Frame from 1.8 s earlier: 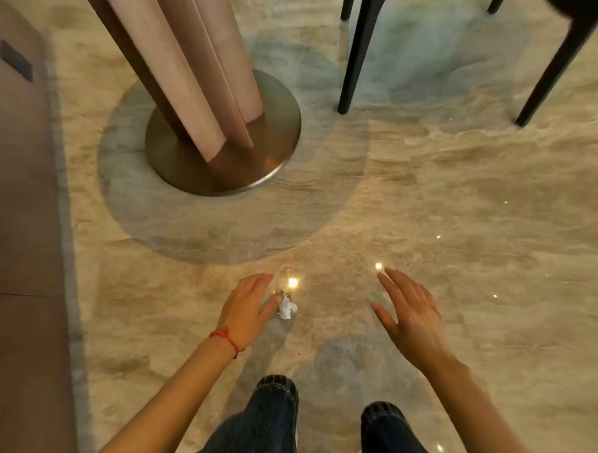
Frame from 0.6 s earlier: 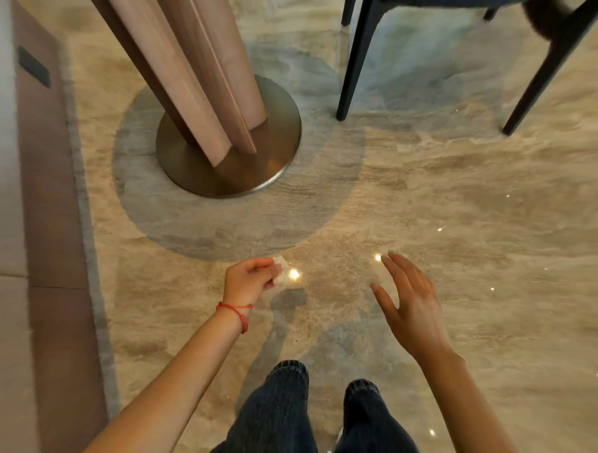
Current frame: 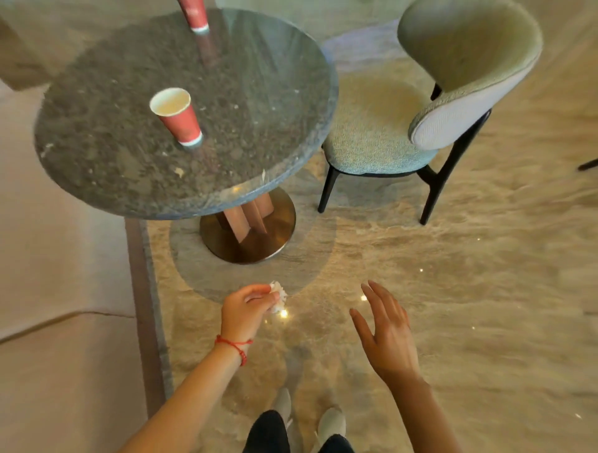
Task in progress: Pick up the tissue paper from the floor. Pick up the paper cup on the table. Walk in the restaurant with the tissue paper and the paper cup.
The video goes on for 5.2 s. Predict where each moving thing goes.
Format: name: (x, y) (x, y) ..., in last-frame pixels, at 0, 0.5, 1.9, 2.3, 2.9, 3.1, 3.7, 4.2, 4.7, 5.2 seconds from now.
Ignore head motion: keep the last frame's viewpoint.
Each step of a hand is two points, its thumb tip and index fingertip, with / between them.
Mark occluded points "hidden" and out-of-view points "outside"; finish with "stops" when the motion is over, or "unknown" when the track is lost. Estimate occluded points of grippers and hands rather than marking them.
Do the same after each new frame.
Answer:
crumpled white tissue: (277, 297) (246, 283) (142, 151) (141, 154) (162, 156) (188, 157) (333, 193) (534, 257) outside outside
red paper cup: (178, 117) (178, 117) (178, 117) (179, 115) (206, 121) (240, 140) (409, 222) outside outside outside
left hand: (277, 292)/(273, 288) (245, 277)/(239, 268) (138, 147)/(134, 144) (140, 152)/(131, 146) (162, 155)/(157, 149) (188, 155)/(184, 149) (334, 191)/(335, 184) (535, 256)/(545, 247) outside outside
right hand: (352, 313)/(362, 289) (356, 289)/(367, 251) (179, 134)/(201, 103) (171, 137)/(183, 101) (197, 144)/(210, 108) (225, 161)/(248, 130) (377, 229)/(424, 217) (591, 328)/outside outside outside

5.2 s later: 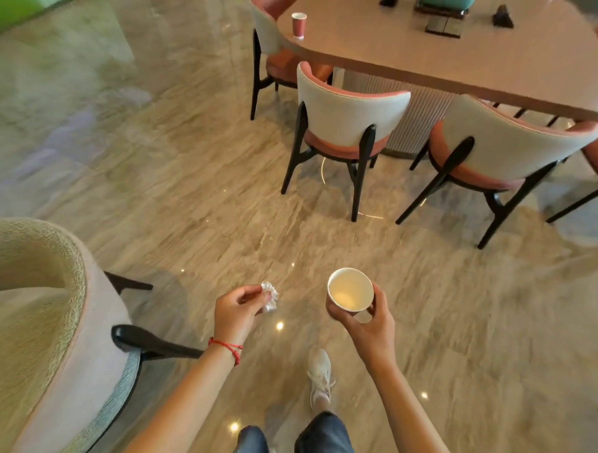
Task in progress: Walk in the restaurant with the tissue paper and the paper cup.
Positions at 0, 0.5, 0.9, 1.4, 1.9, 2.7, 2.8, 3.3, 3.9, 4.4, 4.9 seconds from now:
crumpled white tissue: (268, 297) (269, 219) (204, 186) (141, 142) (89, 110) outside outside outside outside outside outside
red paper cup: (350, 292) (329, 194) (249, 153) (175, 106) (117, 73) outside outside outside outside outside outside
left hand: (269, 293)/(266, 287) (268, 217)/(264, 213) (204, 184)/(199, 183) (139, 141)/(134, 139) (87, 109)/(81, 109) outside outside outside outside outside outside
right hand: (328, 307)/(358, 281) (316, 209)/(332, 186) (243, 169)/(251, 146) (173, 121)/(175, 102) (120, 89)/(115, 68) outside outside outside outside outside outside

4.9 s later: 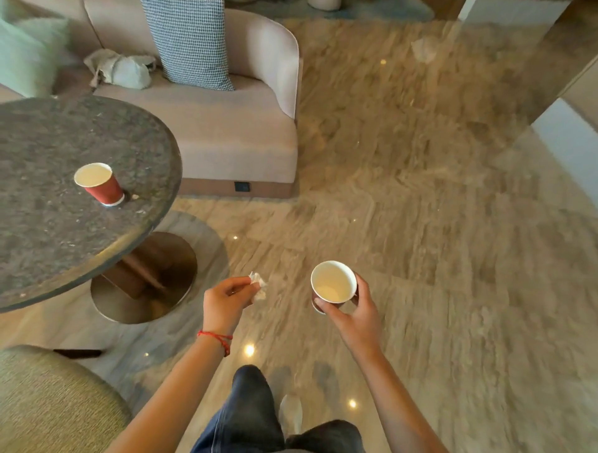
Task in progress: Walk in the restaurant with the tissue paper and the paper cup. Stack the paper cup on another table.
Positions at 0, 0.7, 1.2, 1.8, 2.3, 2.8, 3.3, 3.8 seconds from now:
crumpled white tissue: (257, 286) (229, 163) (197, 146) (133, 178) (72, 197) (75, 210) (78, 216) (83, 223)
red paper cup: (333, 285) (282, 156) (235, 122) (154, 136) (81, 149) (78, 162) (90, 174) (79, 184)
red paper cup: (100, 185) (100, 185) (100, 185) (100, 185) (100, 185) (100, 185) (100, 185) (87, 186)
left hand: (257, 282)/(256, 278) (229, 161)/(227, 159) (195, 146)/(191, 142) (130, 178)/(124, 176) (72, 201)/(61, 195) (73, 211)/(64, 209) (76, 218)/(67, 216) (80, 225)/(72, 225)
right hand: (314, 301)/(341, 273) (272, 166)/(287, 148) (232, 135)/(234, 116) (160, 150)/(146, 128) (90, 164)/(74, 141) (86, 171)/(71, 158) (100, 188)/(75, 165) (99, 197)/(66, 177)

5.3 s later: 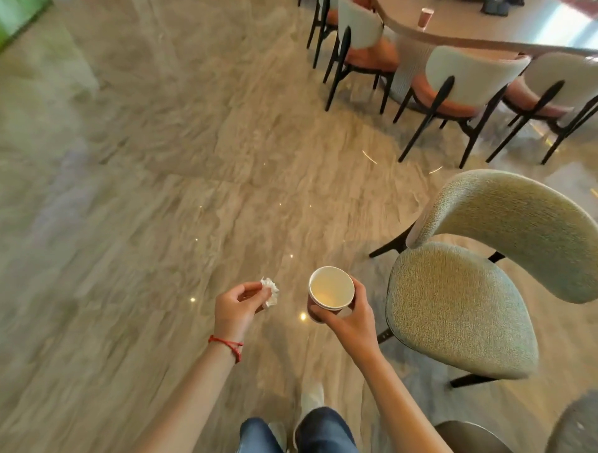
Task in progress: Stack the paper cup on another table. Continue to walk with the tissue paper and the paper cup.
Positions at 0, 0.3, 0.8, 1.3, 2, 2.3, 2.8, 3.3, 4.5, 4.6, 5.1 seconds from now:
crumpled white tissue: (269, 292) (281, 234) (302, 156) (314, 109) (362, 69) (372, 57) (384, 36) (407, 23) (406, 24) (404, 25) (402, 28)
red paper cup: (331, 289) (335, 229) (344, 156) (345, 108) (389, 70) (397, 60) (408, 37) (428, 20) (424, 21) (423, 23) (419, 29)
red paper cup: (327, 300) (331, 238) (341, 162) (341, 112) (385, 73) (394, 63) (405, 39) (426, 23) (422, 23) (421, 24) (419, 30)
left hand: (269, 289)/(265, 284) (281, 231)/(278, 227) (303, 154)/(299, 151) (314, 108)/(313, 106) (363, 68)/(361, 66) (373, 57)/(372, 54) (385, 35)/(384, 35) (407, 22)/(407, 20) (407, 23)/(406, 22) (405, 25)/(405, 24) (403, 27)/(402, 27)
right hand: (310, 309)/(337, 281) (318, 243)/(341, 219) (330, 167)/(348, 151) (333, 117)/(348, 105) (378, 75)/(392, 67) (388, 64)/(401, 57) (398, 41)/(411, 33) (420, 24)/(432, 18) (415, 25)/(428, 18) (414, 26)/(426, 20) (412, 31)/(423, 27)

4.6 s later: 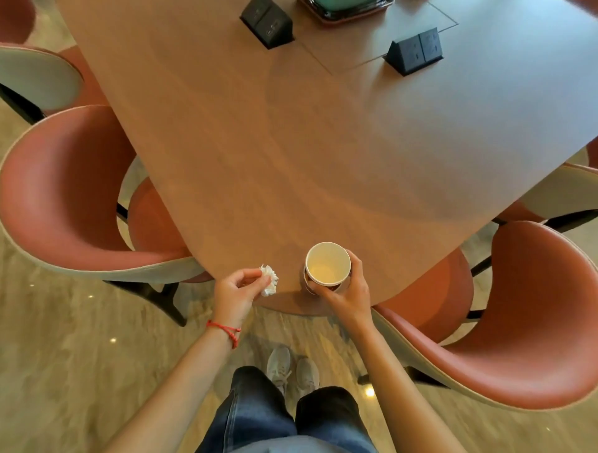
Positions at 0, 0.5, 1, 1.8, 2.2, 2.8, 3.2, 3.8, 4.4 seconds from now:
crumpled white tissue: (268, 280) (264, 284) (260, 283) (97, 380) outside outside outside outside outside
red paper cup: (328, 264) (323, 271) (324, 263) (156, 315) outside outside outside outside outside
red paper cup: (326, 272) (322, 276) (323, 272) (164, 326) outside outside outside outside outside
red paper cup: (320, 280) (320, 280) (322, 279) (171, 337) outside outside outside outside outside
left hand: (269, 276)/(266, 270) (264, 280)/(261, 275) (260, 277)/(255, 271) (95, 375)/(79, 378) outside outside outside outside outside
right hand: (305, 282)/(336, 249) (302, 289)/(330, 255) (305, 287)/(327, 250) (150, 359)/(155, 302) outside outside outside outside outside

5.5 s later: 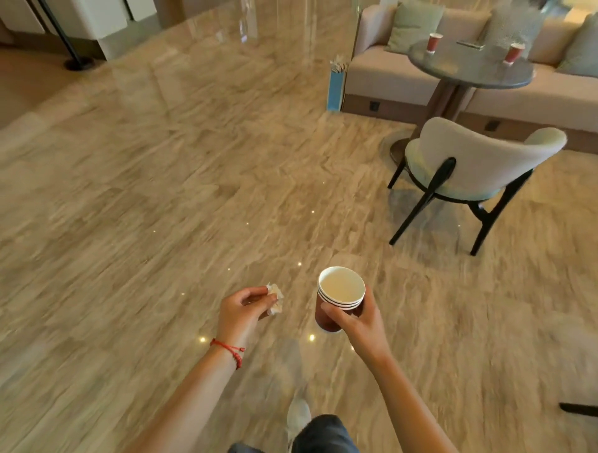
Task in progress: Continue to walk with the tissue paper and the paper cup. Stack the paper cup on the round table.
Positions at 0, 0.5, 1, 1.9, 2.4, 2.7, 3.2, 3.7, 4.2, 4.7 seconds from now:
crumpled white tissue: (274, 299) (281, 161) (293, 92) (329, 36) (354, 26) (378, 25) (414, 24) (431, 19) (428, 25) (424, 29)
red paper cup: (341, 287) (328, 152) (328, 82) (352, 32) (374, 19) (398, 19) (429, 22) (446, 11) (445, 21) (437, 37)
red paper cup: (337, 300) (325, 160) (325, 87) (349, 35) (371, 22) (394, 22) (424, 24) (441, 12) (440, 22) (434, 38)
red paper cup: (333, 312) (321, 167) (321, 92) (345, 39) (367, 24) (390, 24) (420, 25) (437, 13) (437, 23) (432, 38)
left hand: (276, 295)/(271, 288) (282, 161)/(279, 155) (293, 92)/(291, 88) (331, 36)/(330, 32) (355, 25)/(355, 24) (379, 24)/(379, 23) (415, 24)/(416, 22) (432, 18)/(434, 18) (430, 24)/(431, 25) (426, 29)/(427, 29)
right hand: (323, 307)/(339, 281) (315, 163)/(328, 149) (317, 91)/(329, 79) (343, 36)/(352, 31) (366, 20)/(376, 20) (388, 20)/(400, 20) (421, 22)/(431, 23) (438, 10)/(448, 13) (435, 23)/(448, 21) (428, 35)/(442, 39)

